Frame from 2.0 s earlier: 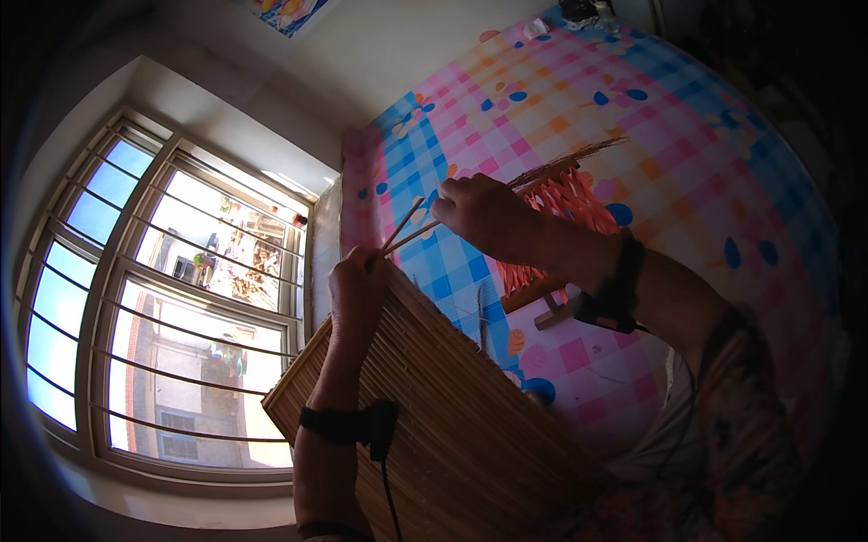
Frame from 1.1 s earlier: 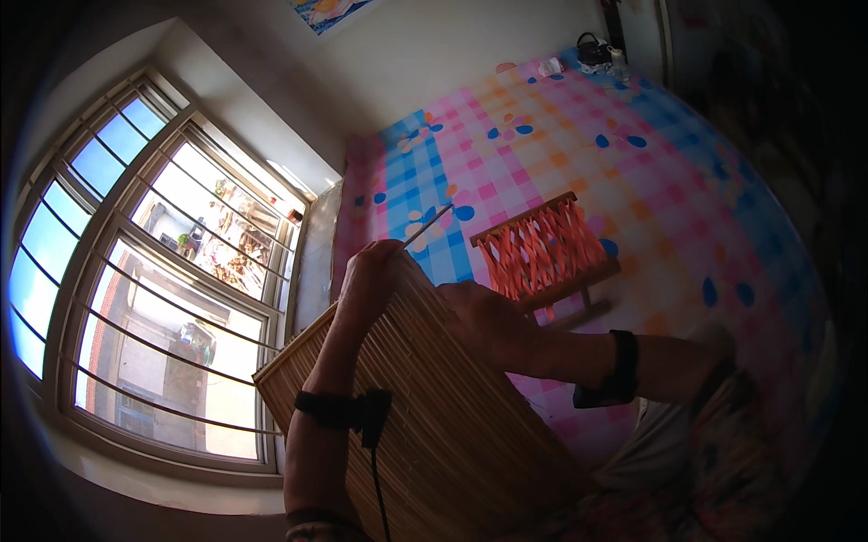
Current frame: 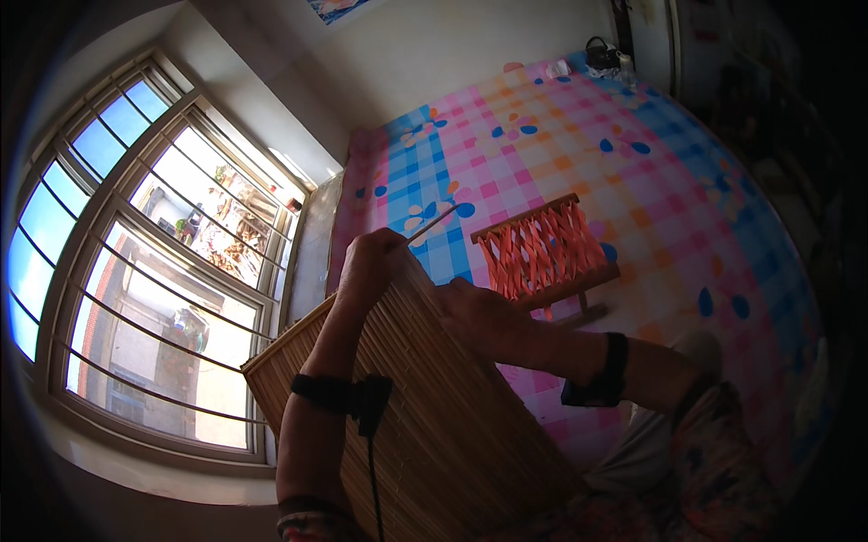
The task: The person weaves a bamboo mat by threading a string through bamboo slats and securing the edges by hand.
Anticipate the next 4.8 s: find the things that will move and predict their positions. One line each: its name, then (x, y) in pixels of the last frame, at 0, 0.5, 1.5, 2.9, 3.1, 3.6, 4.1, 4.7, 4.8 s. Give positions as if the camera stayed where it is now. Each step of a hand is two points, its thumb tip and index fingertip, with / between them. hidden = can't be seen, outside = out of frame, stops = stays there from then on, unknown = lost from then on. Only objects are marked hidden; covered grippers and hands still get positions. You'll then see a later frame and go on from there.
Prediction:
right hand: (446, 320)/(439, 298) (442, 236)/(432, 219) (437, 225)/(429, 218) (445, 230)/(440, 224) (444, 251)/(439, 243) (444, 306)/(443, 292) (441, 298)/(443, 290) (437, 294)/(439, 289) (435, 287)/(438, 280)

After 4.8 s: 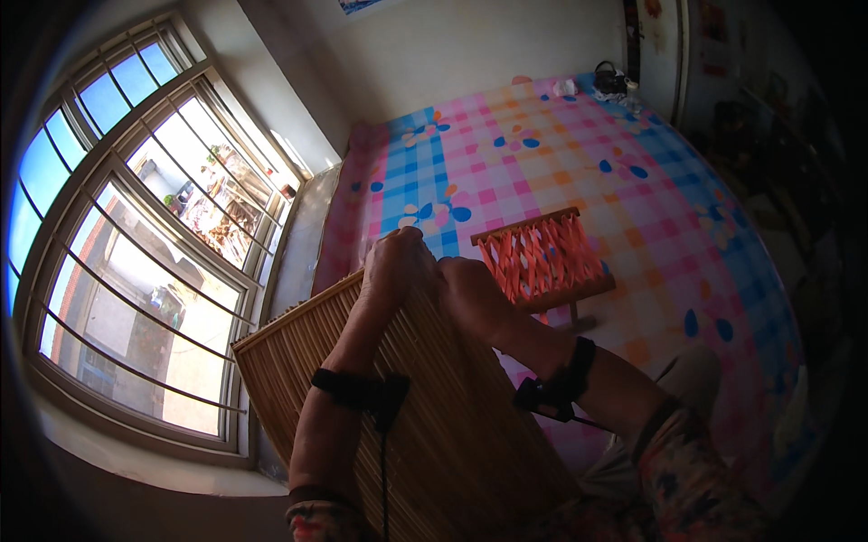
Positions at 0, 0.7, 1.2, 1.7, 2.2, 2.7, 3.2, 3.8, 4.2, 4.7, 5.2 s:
woven bamboo mat: (404, 396) (397, 401) (386, 403) (365, 327) (483, 277) (513, 347) (505, 370) (528, 377) (529, 366) (535, 369) (540, 373)
left hand: (416, 240)/(419, 235) (406, 248)/(410, 233) (258, 407)/(256, 401) (218, 282)/(218, 266) (339, 138)/(338, 114) (484, 218)/(489, 203) (491, 272)/(493, 258) (570, 503)/(595, 472) (566, 478)/(587, 462) (586, 493)/(603, 459) (587, 465)/(607, 449)
right hand: (437, 282)/(439, 274) (434, 283)/(434, 270) (433, 276)/(433, 260) (506, 196)/(493, 193) (624, 307)/(609, 292) (615, 460)/(603, 445) (656, 467)/(657, 453) (632, 455)/(627, 444) (632, 458)/(629, 437) (638, 450)/(645, 443) (636, 445)/(648, 420)

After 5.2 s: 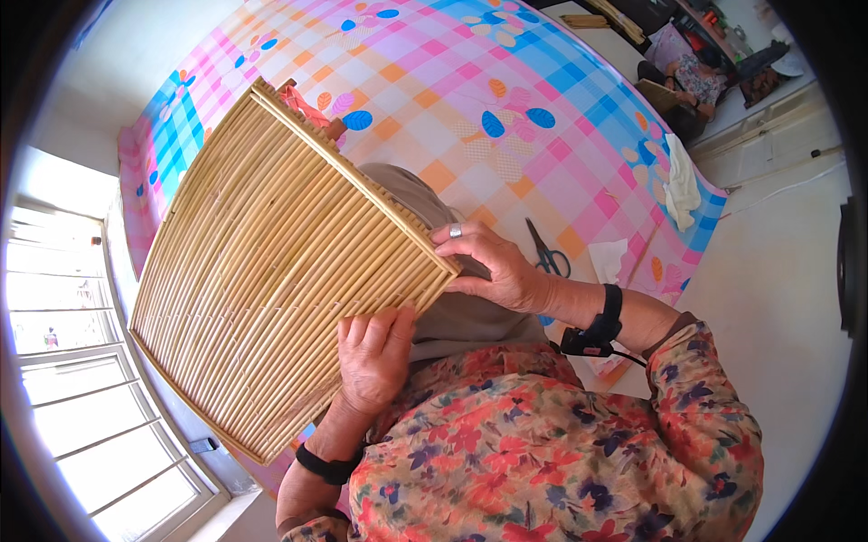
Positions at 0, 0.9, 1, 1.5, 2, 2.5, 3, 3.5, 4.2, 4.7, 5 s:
woven bamboo mat: (275, 268) (269, 265) (268, 266) (268, 267) (274, 271) (272, 268) (260, 306) (234, 315) (216, 331) stops
left hand: (406, 330)/(411, 305) (402, 327)/(408, 300) (399, 326)/(405, 299) (408, 326)/(413, 300) (421, 329)/(412, 298) (411, 321)/(412, 281) (382, 204)/(394, 188) (315, 164)/(330, 142) (275, 175)/(277, 160) (270, 174)/(271, 173) (278, 179)/(279, 169)
right hand: (447, 286)/(439, 254) (453, 280)/(444, 267) (456, 284)/(444, 266) (461, 274)/(444, 268) (472, 275)/(474, 229) (436, 290)/(438, 243) (429, 209)/(417, 182) (350, 229)/(357, 191) (344, 187)/(343, 172) (330, 207)/(335, 190) (288, 249)/(307, 226)

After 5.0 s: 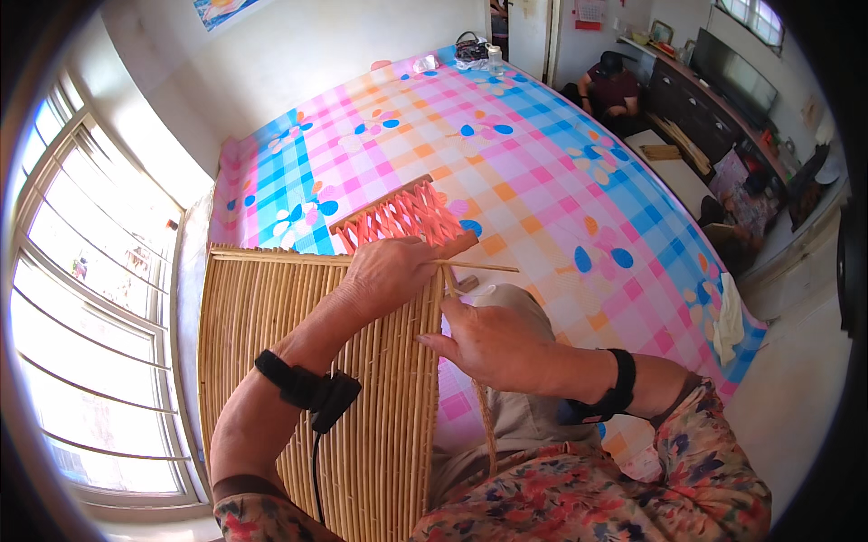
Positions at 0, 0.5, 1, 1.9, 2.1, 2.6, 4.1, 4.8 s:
woven bamboo mat: (321, 379) (321, 385) (322, 392) (326, 400) (325, 400) (332, 399) (337, 396) (374, 377)
left hand: (429, 270)/(427, 261) (428, 274)/(430, 270) (433, 309)/(447, 280) (443, 323)/(460, 268) (445, 325)/(460, 275) (437, 328)/(444, 300) (449, 317)/(457, 289) (489, 302)/(484, 268)
right hand: (432, 334)/(451, 319) (416, 330)/(435, 315) (421, 317)/(438, 299) (449, 313)/(446, 284) (449, 317)/(449, 293) (459, 318)/(457, 301) (491, 354)/(480, 346) (519, 339)/(501, 328)

